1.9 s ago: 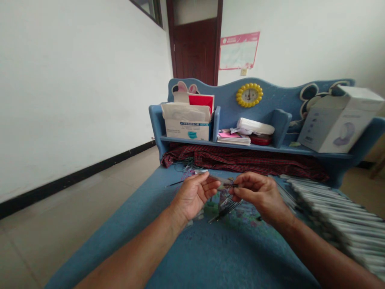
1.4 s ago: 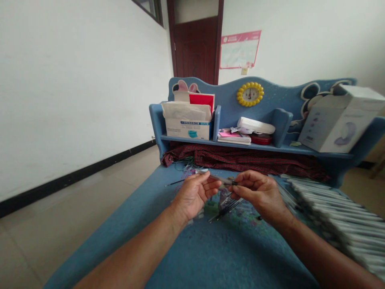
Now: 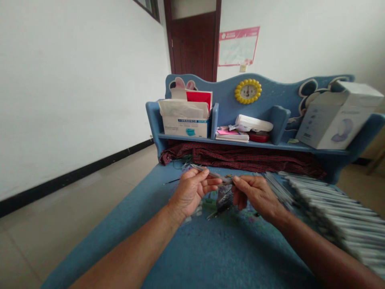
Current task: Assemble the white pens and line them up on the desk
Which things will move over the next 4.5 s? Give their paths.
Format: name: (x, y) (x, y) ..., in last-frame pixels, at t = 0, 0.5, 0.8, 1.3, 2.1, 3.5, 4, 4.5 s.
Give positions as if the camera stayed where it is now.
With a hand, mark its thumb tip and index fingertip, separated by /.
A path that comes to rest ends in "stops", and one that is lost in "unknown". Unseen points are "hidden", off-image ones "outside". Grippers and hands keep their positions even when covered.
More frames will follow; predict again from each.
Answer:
white pen: (213, 174) (212, 174) (212, 174) (212, 174) (213, 174) (219, 178) (217, 182) (210, 188)
left hand: (210, 171)/(212, 173) (210, 171)/(210, 172) (210, 171)/(211, 172) (210, 170)/(210, 172) (212, 172)/(210, 170) (207, 194)/(207, 195) (198, 205)/(200, 210) (198, 176)/(199, 172)
right hand: (234, 178)/(234, 197) (234, 177)/(233, 194) (233, 179)/(234, 194) (231, 182)/(231, 192) (234, 180)/(235, 195) (226, 191)/(230, 201) (225, 195)/(229, 204) (219, 203)/(224, 211)

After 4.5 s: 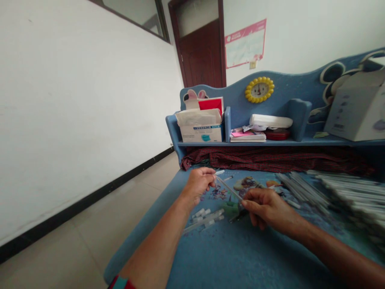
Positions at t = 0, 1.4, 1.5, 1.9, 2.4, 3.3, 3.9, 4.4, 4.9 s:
white pen: (229, 189) (232, 186) (233, 187) (234, 186) (235, 187) (291, 179) (361, 188) hidden hidden
translucent pen cap: (214, 175) (218, 178) (219, 178) (222, 177) (224, 180) hidden hidden hidden hidden
left hand: (217, 178)/(218, 174) (221, 178)/(218, 178) (222, 177)/(219, 177) (224, 177)/(221, 176) (227, 177)/(223, 177) (237, 176)/(234, 180) (238, 179)/(233, 181) (235, 185)/(230, 187) (226, 189)/(222, 193)
right hand: (240, 203)/(245, 211) (245, 195)/(249, 201) (245, 196)/(248, 200) (246, 197)/(246, 201) (247, 197)/(248, 202) (317, 180)/(311, 184) outside/(384, 193) (305, 196)/(300, 198) (296, 183)/(295, 185)

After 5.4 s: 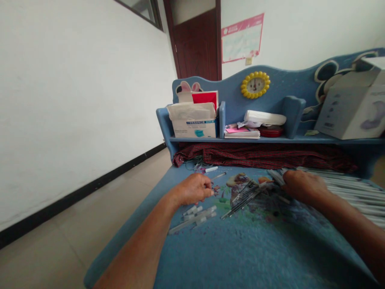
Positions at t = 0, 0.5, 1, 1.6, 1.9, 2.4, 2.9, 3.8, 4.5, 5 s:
white pen barrel: (192, 220) (192, 221) (191, 216) (212, 194) (211, 194) (212, 206) (213, 211) (218, 186) (225, 192) (220, 174)
thin pen ink refill: hidden hidden hidden hidden hidden hidden hidden (244, 253) (251, 259) (236, 182)
left hand: (214, 194)/(212, 197) (211, 217)/(209, 213) (212, 203)/(210, 204) (215, 171)/(212, 177) (216, 171)/(214, 177) (227, 183)/(224, 188) (230, 190)/(229, 194) (211, 168)/(213, 174) (219, 174)/(219, 179) (209, 173)/(211, 173)
right hand: (286, 184)/(288, 185) (285, 186)/(288, 186) (273, 186)/(276, 188) (271, 200)/(270, 203) (274, 202)/(268, 204) (259, 199)/(254, 203) (258, 202)/(254, 205) (236, 228)/(240, 232) (238, 223)/(246, 226) (236, 177)/(240, 191)

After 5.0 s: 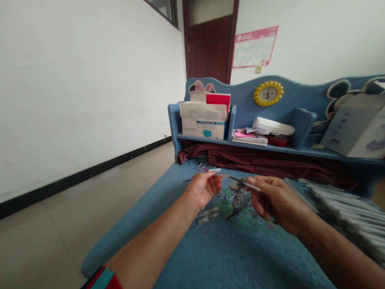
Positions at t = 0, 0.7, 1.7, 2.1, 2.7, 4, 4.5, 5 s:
white pen barrel: (225, 175) hidden hidden hidden hidden (236, 180) stops
left hand: (215, 173)/(217, 173) (213, 168)/(216, 168) (228, 180)/(230, 181) (228, 180)/(229, 180) (228, 180)/(230, 181) (226, 171)/(224, 169) stops
right hand: (247, 179)/(249, 194) (287, 217)/(277, 218) (257, 200)/(254, 200) (256, 202)/(251, 201) (256, 201)/(251, 198) (260, 192)/(260, 210) stops

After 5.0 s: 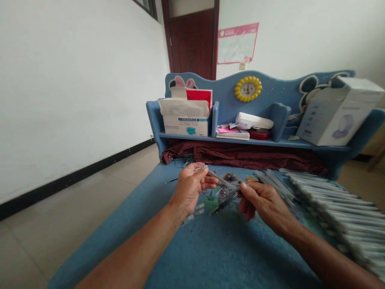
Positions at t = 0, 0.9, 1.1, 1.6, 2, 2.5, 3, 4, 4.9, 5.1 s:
white pen barrel: (220, 178) (220, 178) (220, 177) (218, 178) (220, 179) (220, 183) (224, 187) (226, 188) (219, 197) (219, 197)
translucent pen cap: hidden hidden hidden hidden hidden hidden hidden (201, 213) (206, 182) (208, 182)
left hand: (209, 169)/(205, 166) (210, 168)/(205, 164) (211, 168)/(206, 161) (211, 169)/(207, 164) (212, 171)/(210, 161) (218, 176)/(217, 167) (221, 179)/(218, 171) (199, 206)/(203, 213) (208, 179)/(209, 176) (211, 181)/(210, 179)
right hand: (239, 187)/(241, 204) (237, 189)/(241, 202) (240, 187)/(240, 203) (237, 191)/(238, 207) (240, 189)/(240, 206) (234, 196)/(234, 203) (231, 201)/(232, 209) (234, 203)/(234, 210) (229, 214)/(230, 223) (229, 212)/(231, 222)

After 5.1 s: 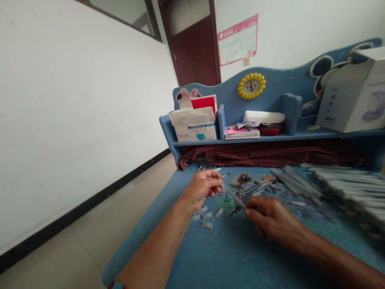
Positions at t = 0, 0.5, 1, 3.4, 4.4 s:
left hand: (224, 182)/(222, 180) (226, 180)/(223, 180) (230, 186)/(225, 186) (221, 211)/(221, 213) (210, 179)/(210, 181)
right hand: (245, 211)/(247, 221) (247, 204)/(250, 215) (250, 210)/(254, 220) (274, 222)/(282, 231) (289, 179)/(292, 186)

